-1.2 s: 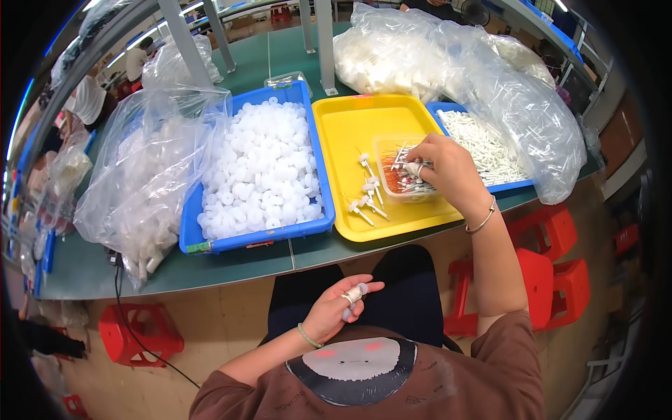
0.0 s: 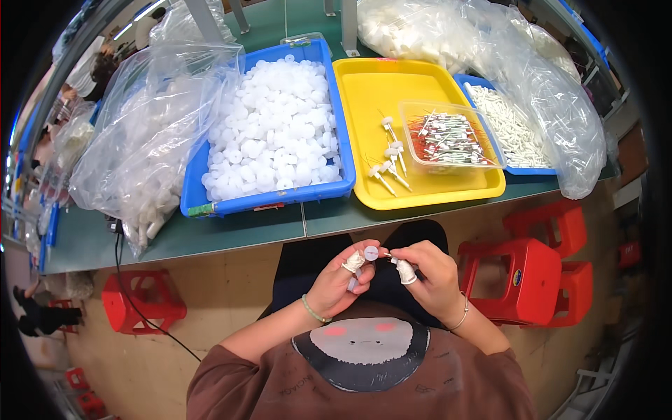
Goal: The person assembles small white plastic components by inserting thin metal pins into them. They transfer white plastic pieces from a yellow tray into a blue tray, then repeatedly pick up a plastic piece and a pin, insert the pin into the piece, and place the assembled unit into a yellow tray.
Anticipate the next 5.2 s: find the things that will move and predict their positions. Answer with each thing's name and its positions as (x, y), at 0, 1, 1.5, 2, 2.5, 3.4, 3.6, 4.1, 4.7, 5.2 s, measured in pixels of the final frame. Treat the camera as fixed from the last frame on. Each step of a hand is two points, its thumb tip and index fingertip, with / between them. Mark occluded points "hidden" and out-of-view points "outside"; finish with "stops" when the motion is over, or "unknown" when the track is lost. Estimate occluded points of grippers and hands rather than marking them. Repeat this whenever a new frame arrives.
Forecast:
white round plastic cap: (371, 253) (363, 242) (363, 241) (365, 244) (370, 247) (375, 257) (375, 258) (360, 250) (361, 249) (355, 247)
thin metal pin with white tip: (386, 256) (387, 248) (382, 251) (379, 251) (379, 254) (381, 259) (380, 257) (376, 254) (379, 252) (374, 249)
white plastic sleeve: hidden hidden hidden hidden hidden hidden hidden (509, 141) (456, 196) (392, 251)
left hand: (361, 254)/(375, 245) (352, 247)/(363, 239) (353, 246)/(362, 237) (357, 249)/(367, 235) (364, 254)/(372, 239) (371, 260)/(380, 251) (372, 261)/(380, 254) (360, 252)/(366, 245) (359, 254)/(365, 243) (355, 251)/(358, 240)
right hand: (401, 268)/(398, 252) (399, 262)/(398, 250) (395, 264)/(393, 252) (390, 264)/(391, 250) (385, 265)/(384, 253) (385, 264)/(388, 260) (384, 266)/(387, 261) (513, 148)/(513, 139) (463, 225)/(460, 211) (401, 260)/(396, 249)

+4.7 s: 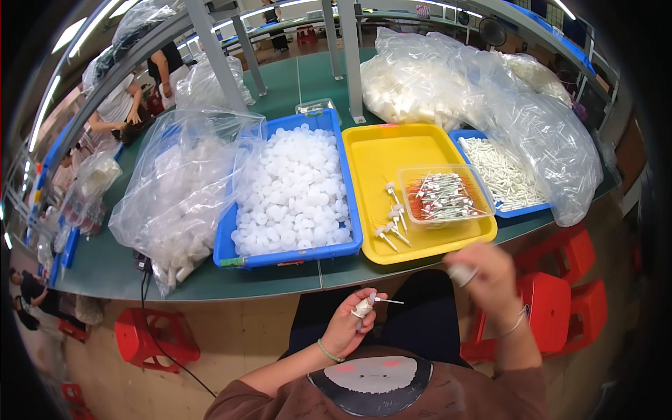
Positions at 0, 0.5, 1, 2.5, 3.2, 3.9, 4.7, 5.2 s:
white round plastic cap: (372, 299) (366, 298) (369, 302) (399, 231) stops
thin metal pin with white tip: (387, 301) (383, 298) (380, 305) (406, 235) stops
white plastic sleeve: (455, 245) (399, 299) (389, 307) (416, 241) stops
thin metal pin with white tip: hidden hidden hidden hidden hidden (388, 304) (401, 312) (388, 307)
left hand: (369, 302)/(374, 293) (365, 300)/(368, 291) (369, 304)/(371, 297) (382, 313)/(388, 306) (371, 300)/(381, 289) (375, 301)/(382, 292) (378, 308)/(385, 296) (378, 309)/(384, 296)
right hand: (458, 270)/(453, 258) (406, 306)/(401, 296) (399, 313)/(394, 303) (426, 246)/(426, 237) (398, 310)/(397, 297) (396, 313)/(395, 302) stops

